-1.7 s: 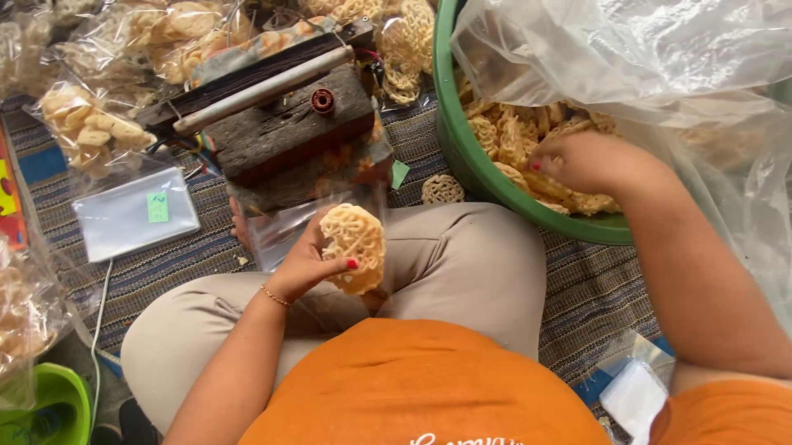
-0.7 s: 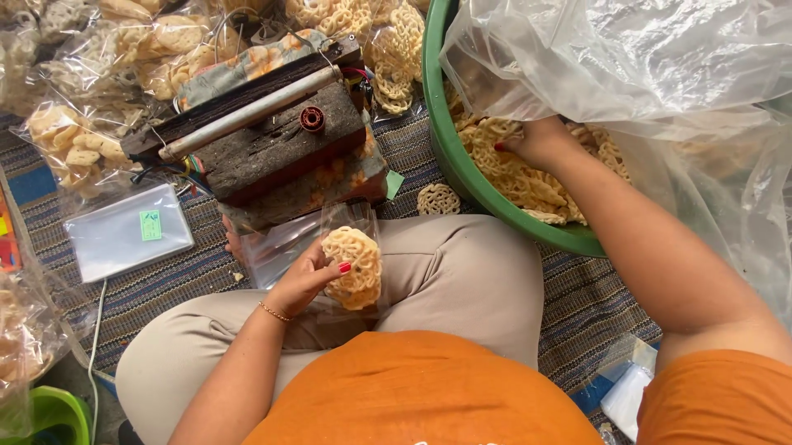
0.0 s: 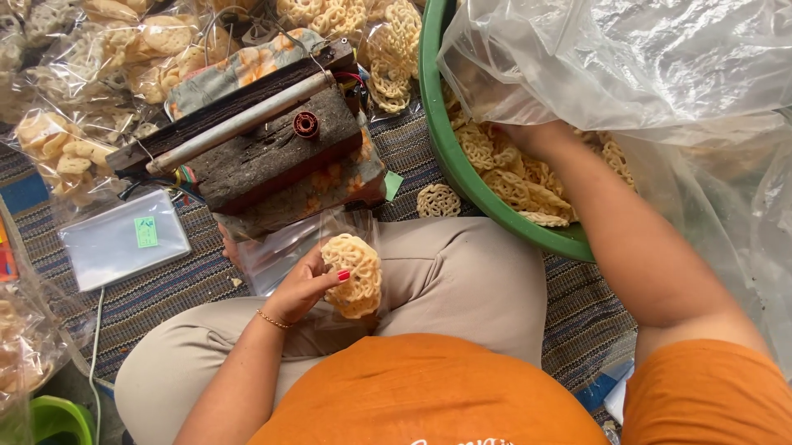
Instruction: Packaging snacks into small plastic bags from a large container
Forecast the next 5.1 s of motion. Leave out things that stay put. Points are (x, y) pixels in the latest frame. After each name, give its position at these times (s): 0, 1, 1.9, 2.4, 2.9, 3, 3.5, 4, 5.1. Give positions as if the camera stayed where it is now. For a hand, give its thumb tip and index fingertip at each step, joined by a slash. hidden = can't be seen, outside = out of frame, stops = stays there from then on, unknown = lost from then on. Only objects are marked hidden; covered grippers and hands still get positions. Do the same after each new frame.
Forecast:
small clear bag filled with crackers: (350, 272) (341, 267) (345, 267) (344, 272) (334, 274) (335, 279) (346, 306) (339, 323) (321, 346)
round lattice cracker: hidden hidden hidden hidden hidden hidden (385, 266) (313, 328) (320, 331)
left hand: (342, 273)/(344, 240) (335, 267)/(333, 236) (342, 270)/(342, 236) (342, 275)/(340, 239) (329, 276)/(325, 242) (333, 288)/(329, 245) (348, 324)/(350, 279) (339, 327)/(343, 278) (334, 346)/(338, 285)
right hand: (499, 132)/(519, 129) (541, 157)/(533, 139) (490, 158)/(496, 144) (478, 168)/(485, 154) (487, 173)/(489, 154) (506, 172)/(514, 154) (413, 274)/(412, 255) (323, 310)/(331, 303) (344, 342)/(335, 323)

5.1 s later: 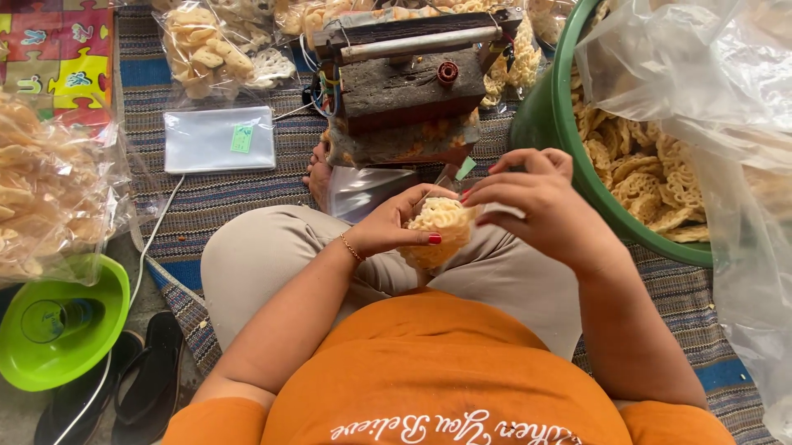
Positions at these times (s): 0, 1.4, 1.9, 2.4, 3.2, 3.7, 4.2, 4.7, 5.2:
small clear bag filled with crackers: (438, 231) (475, 266) (502, 249) (518, 286) (476, 246) (457, 214) (419, 144) (429, 117) (429, 115)
round lattice cracker: (442, 218) (474, 257) hidden hidden hidden hidden hidden hidden hidden
left hand: (442, 239)/(454, 193) (475, 289)/(481, 240) (458, 269)/(459, 218) (480, 294)/(477, 286) (443, 228)/(443, 211) (418, 189)/(417, 189) (373, 100)/(377, 104) (381, 77)/(380, 80) (386, 71)/(381, 80)
right hand: (476, 220)/(473, 202) (604, 261)/(618, 245) (551, 256)/(559, 253) (576, 293)/(580, 287) (530, 229)/(535, 193) (497, 184)/(506, 187) (449, 84)/(446, 86) (462, 58)/(462, 63) (464, 55)/(466, 63)

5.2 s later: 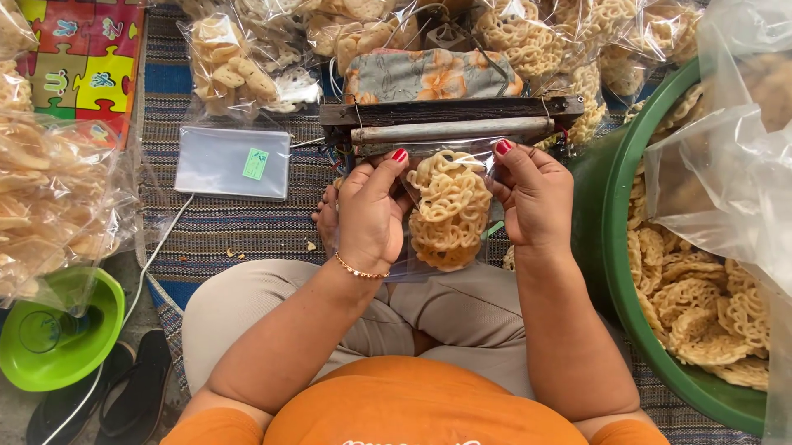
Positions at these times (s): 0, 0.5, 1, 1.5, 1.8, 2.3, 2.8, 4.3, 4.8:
small clear bag filled with crackers: (447, 206) (449, 206) (406, 252) (376, 411) (388, 384) (413, 354) hidden hidden hidden
small clear plastic bag: hidden hidden hidden hidden hidden hidden (400, 242) (420, 293) (419, 275)
left hand: (404, 154)/(398, 160) (406, 151)/(397, 160) (368, 238)/(362, 238) (370, 407)/(365, 407) (350, 372)/(352, 371) (319, 383)/(341, 287) (402, 272)/(401, 274) (396, 287)/(395, 273) (377, 305)/(401, 296)
right hand: (501, 145)/(502, 149) (504, 143)/(505, 151) (470, 209)/(467, 212) (402, 399)/(402, 378) (475, 386)/(474, 376) (459, 385)/(453, 341) (451, 309)/(455, 283) (453, 287)/(472, 256) (465, 278)/(449, 259)

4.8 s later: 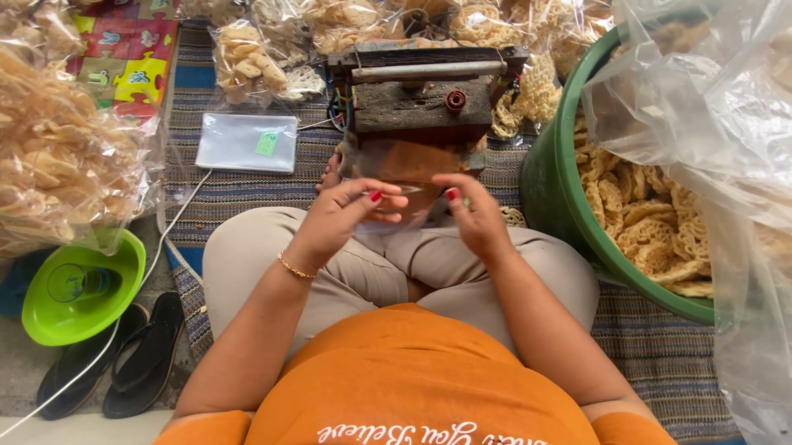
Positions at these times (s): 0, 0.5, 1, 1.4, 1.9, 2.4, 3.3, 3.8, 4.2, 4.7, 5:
small clear plastic bag: (411, 179) (438, 175) (428, 174) (452, 247) (435, 235) (430, 226) (432, 248) (456, 257) (450, 258) (442, 222) (448, 230)
round lattice cracker: hidden hidden hidden hidden hidden hidden (477, 240) (485, 239) (472, 243) (439, 223) (448, 228)
left hand: (378, 190)/(397, 185) (416, 189)/(450, 193) (416, 186)/(444, 183) (441, 262)/(455, 226) (437, 244)/(426, 243) (423, 226)/(420, 227) (435, 253)/(432, 243) (443, 270)/(452, 257) (437, 288)/(461, 240) (430, 247)/(440, 221) (437, 252)/(447, 223)
right hand: (449, 192)/(435, 178) (512, 217)/(530, 197) (505, 227)/(493, 228) (464, 236)/(468, 227) (620, 206)/(607, 189) (679, 265)/(690, 225) (503, 259)/(498, 243) (510, 234)/(504, 228) (480, 248)/(488, 243) (652, 253)/(630, 247) (666, 227)/(671, 192)

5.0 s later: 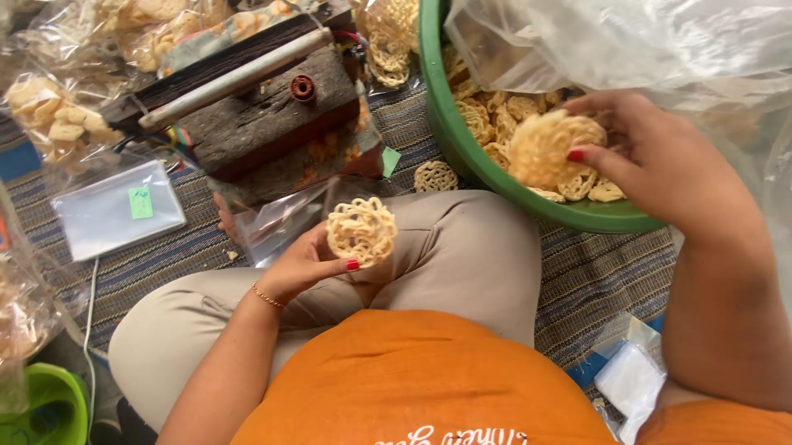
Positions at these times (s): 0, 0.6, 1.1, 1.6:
small clear plastic bag: (363, 232) (354, 263) (355, 276) (355, 219)
round lattice cracker: (361, 231) (348, 270) (352, 287) (359, 248)
round lattice cracker: (556, 148) (346, 251) (357, 266) (353, 213)
left hand: (357, 264)/(361, 222) (350, 282)/(359, 233) (354, 300)/(365, 247) (343, 250)/(342, 198)
right hand: (575, 155)/(571, 109) (362, 233)/(366, 216) (373, 288)/(369, 242) (593, 138)/(531, 135)

